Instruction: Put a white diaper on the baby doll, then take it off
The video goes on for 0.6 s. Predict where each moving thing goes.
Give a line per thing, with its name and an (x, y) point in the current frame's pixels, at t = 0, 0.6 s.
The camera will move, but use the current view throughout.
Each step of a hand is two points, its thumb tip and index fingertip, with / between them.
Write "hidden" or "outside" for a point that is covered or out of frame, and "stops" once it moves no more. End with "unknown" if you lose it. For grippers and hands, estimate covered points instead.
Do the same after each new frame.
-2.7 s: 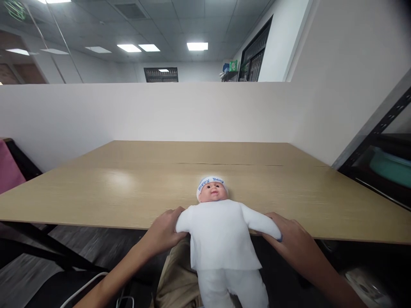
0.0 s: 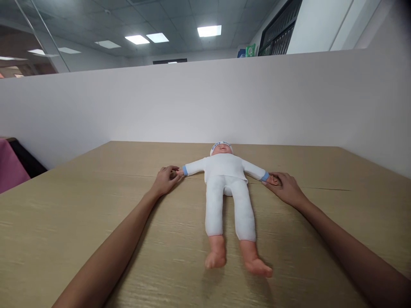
right hand: (264, 183)/(267, 177) (276, 179)/(275, 180)

